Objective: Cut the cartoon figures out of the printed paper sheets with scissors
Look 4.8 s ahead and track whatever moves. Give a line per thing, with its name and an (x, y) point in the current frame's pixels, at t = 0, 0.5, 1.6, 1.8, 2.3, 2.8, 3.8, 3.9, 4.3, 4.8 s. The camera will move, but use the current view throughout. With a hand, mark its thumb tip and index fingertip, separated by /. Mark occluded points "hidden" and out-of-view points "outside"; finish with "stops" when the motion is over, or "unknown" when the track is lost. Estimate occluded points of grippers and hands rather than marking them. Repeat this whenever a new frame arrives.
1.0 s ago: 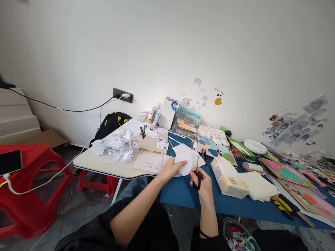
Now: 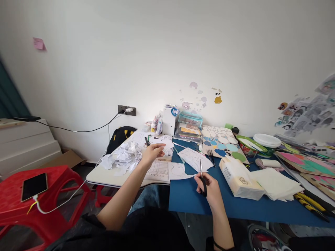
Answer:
black-handled scissors: (202, 178) (202, 180) (203, 176) (202, 177) (206, 179) (198, 175) (129, 168) (129, 168) (132, 168) (137, 166)
white paper sheet with cartoon line drawings: (178, 171) (178, 171) (176, 172) (174, 171) (169, 163) (160, 156) (95, 154) (95, 154) (100, 151) (101, 150)
rounded white cut-out figure: (167, 144) (167, 150) stops
left hand: (165, 146)/(165, 146) (168, 149)/(169, 150) (178, 178)/(182, 179) (176, 177)/(179, 177) (172, 176)/(163, 163) (172, 166)/(171, 162) (116, 156)/(114, 155) (116, 156)/(114, 156) (119, 154)/(117, 152) (117, 154)/(114, 153)
right hand: (194, 175)/(196, 179) (194, 175)/(196, 179) (194, 170)/(198, 175) (194, 172)/(199, 175) (196, 172)/(203, 176) (189, 169)/(195, 173) (119, 167)/(123, 171) (119, 167)/(123, 171) (124, 168)/(126, 170) (127, 166)/(129, 169)

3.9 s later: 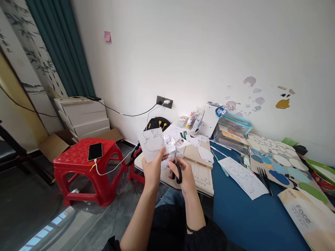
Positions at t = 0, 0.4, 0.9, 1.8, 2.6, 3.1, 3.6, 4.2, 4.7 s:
black-handled scissors: (176, 165) (178, 165) (184, 165) (246, 221) (234, 225) (230, 225) (229, 225) (229, 234) (230, 223)
white paper sheet with cartoon line drawings: (153, 144) (155, 141) (154, 139) (216, 159) (219, 161) (225, 167) (227, 173) (237, 191) (255, 190)
left hand: (166, 148)/(161, 146) (167, 146)/(162, 143) (164, 145)/(161, 143) (215, 173)/(199, 147) (218, 182)/(214, 160) (223, 188)/(221, 166) (219, 192)/(224, 171) (219, 200)/(232, 185) (227, 193)/(236, 182)
right hand: (169, 161)/(170, 165) (172, 163)/(172, 165) (175, 162)/(175, 165) (226, 206)/(221, 192) (218, 216)/(221, 219) (215, 218)/(217, 220) (214, 224)/(212, 221) (218, 231)/(211, 227) (217, 221)/(214, 218)

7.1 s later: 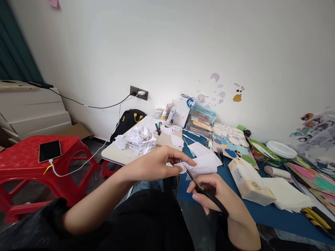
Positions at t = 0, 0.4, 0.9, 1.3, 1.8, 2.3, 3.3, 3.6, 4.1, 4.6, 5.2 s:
black-handled scissors: (200, 190) (204, 189) (203, 186) (202, 188) (202, 189) (207, 190) (207, 188) (210, 180) (209, 171) (210, 172) (211, 174)
white paper sheet with cartoon line drawings: (204, 165) (203, 167) (211, 164) (210, 167) (212, 170) (212, 170) (210, 167) (205, 161) (197, 159) (201, 160) (201, 163)
small white cut-out figure: hidden hidden hidden hidden hidden hidden (200, 158) (203, 155) (205, 151) (206, 153) (206, 154)
left hand: (183, 170)/(198, 167) (183, 172)/(206, 167) (198, 158)/(193, 162) (197, 158)/(194, 164) (195, 156)/(191, 165) (200, 160)/(193, 168) (201, 156)/(199, 169) (205, 153)/(202, 164) (208, 151)/(199, 158) (209, 151)/(206, 157) (209, 154)/(207, 160)
right hand: (191, 196)/(189, 196) (194, 195)/(194, 196) (190, 183)/(190, 184) (192, 185)/(188, 183) (194, 187)/(189, 184) (195, 193)/(192, 190) (196, 185)/(192, 183) (199, 177)/(196, 176) (201, 169)/(199, 169) (202, 170)/(200, 170) (204, 172)/(202, 173)

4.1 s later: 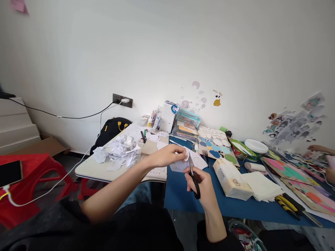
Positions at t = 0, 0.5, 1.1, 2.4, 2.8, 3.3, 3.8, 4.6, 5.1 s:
black-handled scissors: (193, 175) (194, 177) (195, 178) (202, 181) (201, 181) (202, 180) (210, 188) (196, 181) (188, 182)
white paper sheet with cartoon line drawings: (180, 165) (185, 165) (184, 168) (185, 168) (185, 169) (186, 168) (185, 189) (165, 164) (168, 171)
small white cut-out figure: (186, 156) (188, 158) (189, 159) (164, 141) (161, 144) (161, 141) hidden hidden hidden
left hand: (189, 155)/(182, 163) (191, 155)/(189, 162) (191, 158)/(190, 164) (168, 138)/(165, 142) (165, 144)/(164, 143) (164, 141)/(162, 139) (192, 179)/(196, 182) (166, 166)/(163, 164) (170, 170)/(168, 168)
right hand: (185, 174)/(183, 174) (186, 175)/(185, 176) (188, 177)/(186, 178) (196, 174)/(195, 169) (196, 173)/(194, 169) (196, 174)/(194, 169) (200, 184)/(196, 179) (187, 179)/(185, 180) (179, 183)/(181, 186)

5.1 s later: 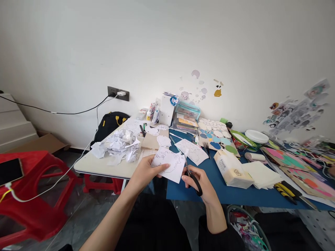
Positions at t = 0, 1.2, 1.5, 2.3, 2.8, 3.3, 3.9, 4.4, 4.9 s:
black-handled scissors: (190, 175) (199, 172) (197, 173) (204, 175) (201, 173) (201, 174) (201, 174) (201, 184) (194, 194)
white paper sheet with cartoon line drawings: (170, 165) (180, 156) (184, 162) (179, 172) (179, 172) (179, 172) (180, 167) (177, 171) (175, 171)
left hand: (172, 164)/(169, 161) (179, 153)/(175, 150) (192, 153)/(191, 149) (138, 136)/(133, 136) (161, 151)/(157, 154) (180, 182)/(180, 178) (179, 176)/(180, 179) (169, 171)/(174, 170) (158, 176)/(166, 177)
right hand: (181, 176)/(183, 179) (192, 173)/(190, 172) (193, 175)/(191, 175) (197, 173)/(196, 174) (197, 172)/(197, 174) (193, 171)/(192, 173) (194, 170)/(191, 172) (195, 177)/(188, 174) (186, 189)/(180, 175)

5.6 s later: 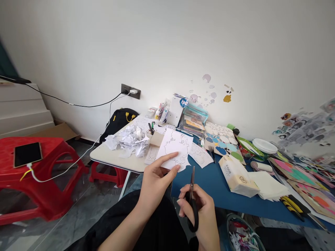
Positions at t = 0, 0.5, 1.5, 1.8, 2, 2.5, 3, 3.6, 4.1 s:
black-handled scissors: (192, 197) (188, 204) (192, 203) (193, 201) (193, 201) (194, 200) (192, 201) (190, 194) (190, 196)
white paper sheet with cartoon line drawings: (175, 149) (177, 153) (184, 156) (187, 156) (188, 157) (191, 161) (194, 169) (195, 164) (200, 167)
left hand: (180, 167)/(178, 155) (182, 173)/(180, 158) (181, 177)/(186, 162) (179, 173)/(189, 162) (179, 173)/(189, 162) (177, 172)/(192, 164) (179, 172)/(197, 170) (182, 170)/(190, 160) (182, 171)/(192, 163)
right hand: (178, 197)/(182, 192) (175, 203)/(177, 200) (183, 205)/(177, 203) (183, 204)/(179, 201) (183, 203)/(179, 201) (183, 203)/(181, 204) (182, 205)/(179, 205) (181, 196)/(178, 195) (181, 197)/(178, 197)

